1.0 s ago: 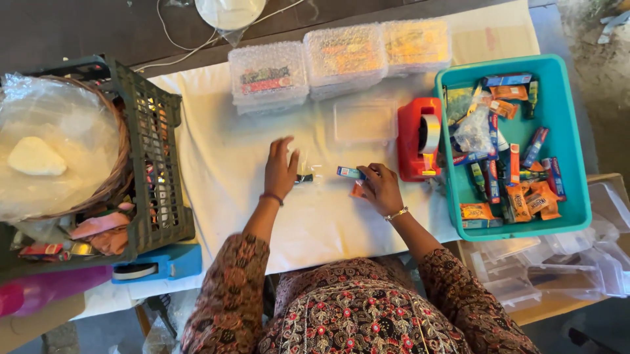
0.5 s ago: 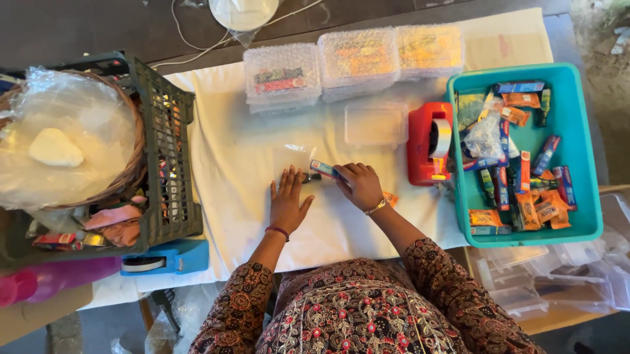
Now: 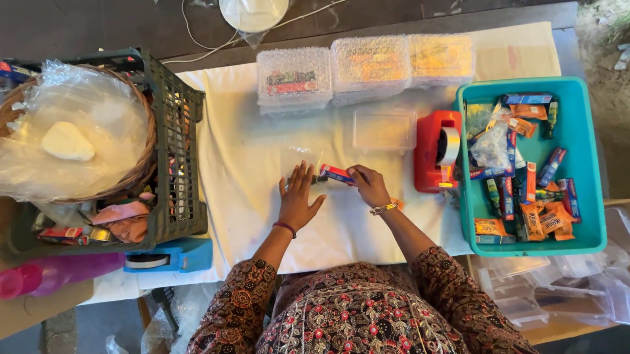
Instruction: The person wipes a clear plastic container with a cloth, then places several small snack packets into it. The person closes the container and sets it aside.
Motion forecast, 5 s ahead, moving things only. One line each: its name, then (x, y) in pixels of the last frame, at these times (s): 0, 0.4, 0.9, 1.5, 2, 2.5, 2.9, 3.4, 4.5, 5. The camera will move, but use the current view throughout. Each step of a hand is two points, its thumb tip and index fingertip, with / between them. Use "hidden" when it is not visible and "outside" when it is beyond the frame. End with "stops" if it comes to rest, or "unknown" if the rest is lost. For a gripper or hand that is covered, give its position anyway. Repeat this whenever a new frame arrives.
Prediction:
blue and red toothpaste box: (337, 175) (326, 167) (316, 172) (312, 180) (304, 175) (302, 178) (302, 177) (306, 179) (332, 182) (339, 177)
orange packet: (398, 204) (398, 204) (398, 204) (398, 204) (401, 200) (360, 194) (337, 173) (308, 155) (344, 177) (347, 198)
small clear plastic bag with a dark mini bottle: (303, 168) (309, 167) (309, 172) (307, 179) (306, 171) (304, 177) (303, 175) (304, 174) (331, 183) (333, 179)
left hand: (324, 196)/(311, 165) (319, 202)/(302, 166) (318, 204)/(302, 167) (323, 205)/(303, 167) (330, 194)/(311, 172) (317, 186)/(315, 186) (328, 189)/(325, 188) (317, 203)/(291, 170) (333, 173)/(321, 175) (320, 177)/(317, 177)
right hand: (351, 170)/(348, 173) (338, 161)/(338, 157) (331, 175)/(328, 166) (326, 198)/(327, 193) (389, 211)/(399, 199) (348, 188)/(348, 191) (336, 173)/(336, 174) (325, 169)/(327, 140) (335, 200)/(357, 166) (345, 183)/(346, 170)

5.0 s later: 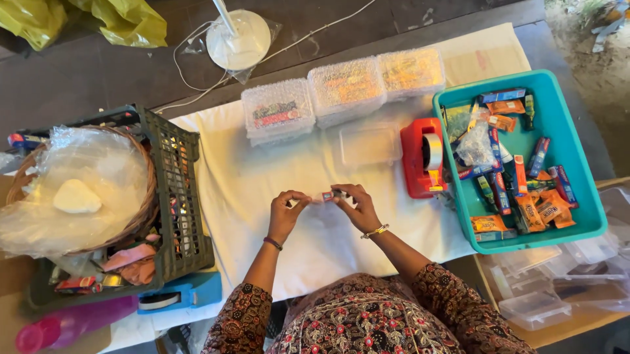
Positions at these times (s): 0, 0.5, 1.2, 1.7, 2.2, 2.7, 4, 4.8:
blue and red toothpaste box: (328, 197) (334, 220) (327, 240) (333, 236) (342, 228) (376, 229) (345, 201) (343, 196)
orange packet: (315, 215) (320, 223) (316, 235) (320, 232) (335, 220) (373, 217) (340, 191) (339, 185)
small clear plastic bag with a dark mini bottle: (322, 200) (329, 219) (326, 239) (330, 236) (339, 226) (375, 224) (344, 201) (343, 197)
clear plastic container with lid: (369, 144) (369, 144) (369, 144) (369, 144) (369, 144) (360, 152) (347, 197) (349, 190)
left hand: (309, 199)/(307, 199) (314, 204)/(310, 197) (319, 211)/(309, 209) (325, 222)/(324, 223) (341, 207)/(335, 215) (349, 175)/(350, 169) (327, 193)/(321, 190) (331, 195)/(331, 185)
right hand: (333, 202)/(332, 189) (345, 201)/(345, 202) (336, 240)/(339, 224) (346, 230)/(345, 218) (353, 219)/(349, 213) (393, 220)/(391, 221) (354, 184)/(356, 185) (348, 204)/(355, 180)

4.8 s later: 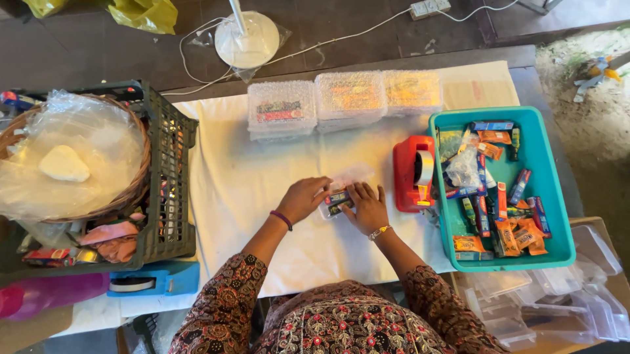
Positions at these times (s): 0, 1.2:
left hand: (328, 192)/(329, 184) (331, 221)/(340, 198)
right hand: (342, 206)/(351, 183) (360, 214)/(350, 194)

